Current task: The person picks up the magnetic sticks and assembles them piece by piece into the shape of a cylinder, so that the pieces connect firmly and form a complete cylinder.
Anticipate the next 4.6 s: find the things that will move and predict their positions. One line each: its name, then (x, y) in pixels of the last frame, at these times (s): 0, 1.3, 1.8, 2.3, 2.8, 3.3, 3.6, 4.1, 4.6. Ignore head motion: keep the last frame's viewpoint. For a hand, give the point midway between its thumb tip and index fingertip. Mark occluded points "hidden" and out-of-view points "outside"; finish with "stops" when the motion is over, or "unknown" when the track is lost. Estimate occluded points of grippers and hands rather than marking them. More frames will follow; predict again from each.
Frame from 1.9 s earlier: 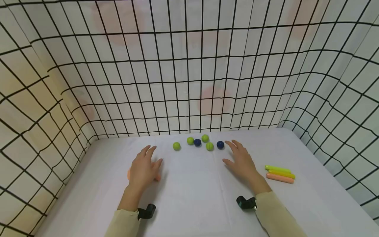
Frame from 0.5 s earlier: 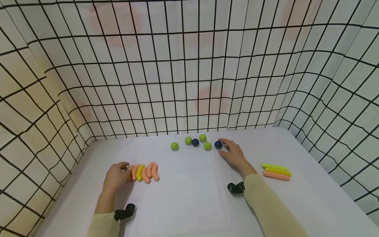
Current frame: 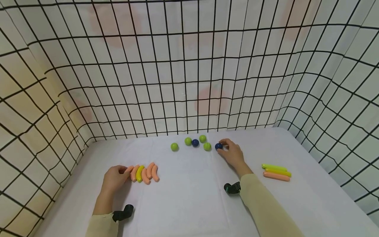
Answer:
dark blue magnetic ball: (219, 147) (220, 151) (217, 152) (216, 155) (211, 157) (209, 159) (207, 161) (204, 164) (205, 163)
curved pink magnetic stick: (128, 170) (129, 165) (141, 160) (162, 158) (180, 156) (188, 161) (190, 163) (193, 164) (194, 165)
left hand: (133, 170) (132, 166) (147, 158) (165, 158) (184, 155) (190, 160) (192, 161) (195, 163) (196, 164)
right hand: (221, 145) (223, 149) (219, 151) (217, 154) (213, 156) (210, 159) (208, 160) stops

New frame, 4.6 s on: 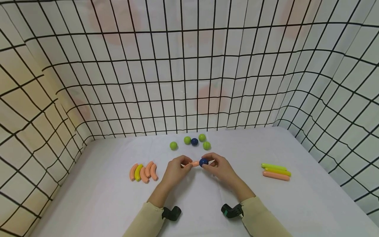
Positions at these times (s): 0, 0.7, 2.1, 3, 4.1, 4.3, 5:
dark blue magnetic ball: (204, 163) (202, 162) (185, 158) (190, 164) (197, 165) stops
curved pink magnetic stick: (193, 165) (194, 173) (198, 164) (202, 163) (208, 162) stops
left hand: (195, 163) (199, 165) (192, 156) (195, 164) (187, 158) (180, 155) (152, 151)
right hand: (205, 161) (204, 161) (202, 165) (206, 160) (211, 159) stops

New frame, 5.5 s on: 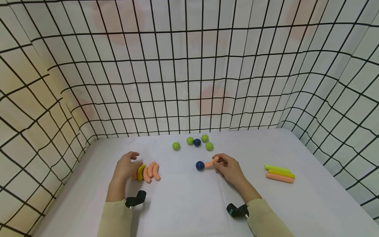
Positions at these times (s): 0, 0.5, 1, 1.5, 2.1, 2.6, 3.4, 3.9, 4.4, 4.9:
curved pink magnetic stick: (135, 175) (135, 173) (136, 172) (135, 167) (146, 157) (165, 157) (179, 163) (184, 165) stops
left hand: (144, 158) (142, 163) (141, 164) (136, 157) (146, 149) (165, 152) (178, 159) (183, 161) stops

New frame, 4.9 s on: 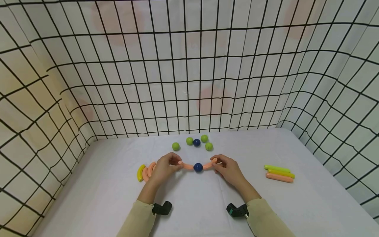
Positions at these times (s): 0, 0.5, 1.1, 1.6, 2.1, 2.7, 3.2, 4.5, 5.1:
dark blue magnetic ball: (198, 167) (198, 167) (199, 168) (202, 170) (206, 170) stops
curved pink magnetic stick: (210, 165) (210, 165) (210, 163) (212, 164) (212, 161) (205, 157) (204, 157) (201, 158) (200, 159)
curved pink magnetic stick: (186, 166) (186, 167) (187, 168) (190, 172) (196, 178) (200, 178) stops
left hand: (184, 163) (185, 163) (185, 163) (188, 167) (193, 176) (198, 181) (200, 181) (186, 160) (179, 147)
right hand: (213, 162) (213, 162) (214, 160) (215, 160) (215, 159) (206, 165) stops

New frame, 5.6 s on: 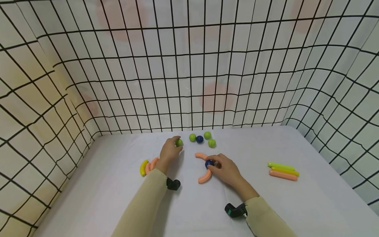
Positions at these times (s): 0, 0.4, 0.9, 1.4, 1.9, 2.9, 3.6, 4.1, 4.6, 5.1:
green magnetic ball: (179, 143) (179, 145) (183, 147) (189, 152) (192, 153) (192, 153) (194, 154) (194, 155) (195, 156) hidden
left hand: (184, 141) (183, 144) (187, 147) (193, 151) (196, 153) (196, 151) (205, 141) (213, 140) (215, 143) (214, 147)

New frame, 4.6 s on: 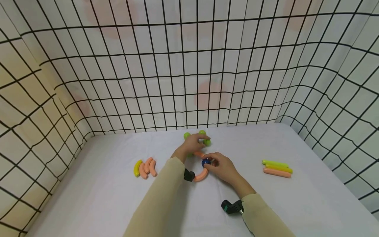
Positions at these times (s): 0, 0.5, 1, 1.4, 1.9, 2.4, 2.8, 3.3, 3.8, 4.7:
green magnetic ball: (207, 142) (205, 143) (204, 145) (202, 143) (199, 142) (191, 151) (188, 160) (187, 170) (189, 174) (190, 175)
left hand: (210, 142) (209, 146) (209, 143) (207, 142) (202, 141) (194, 149) (192, 158) (191, 168) (193, 173) (190, 168)

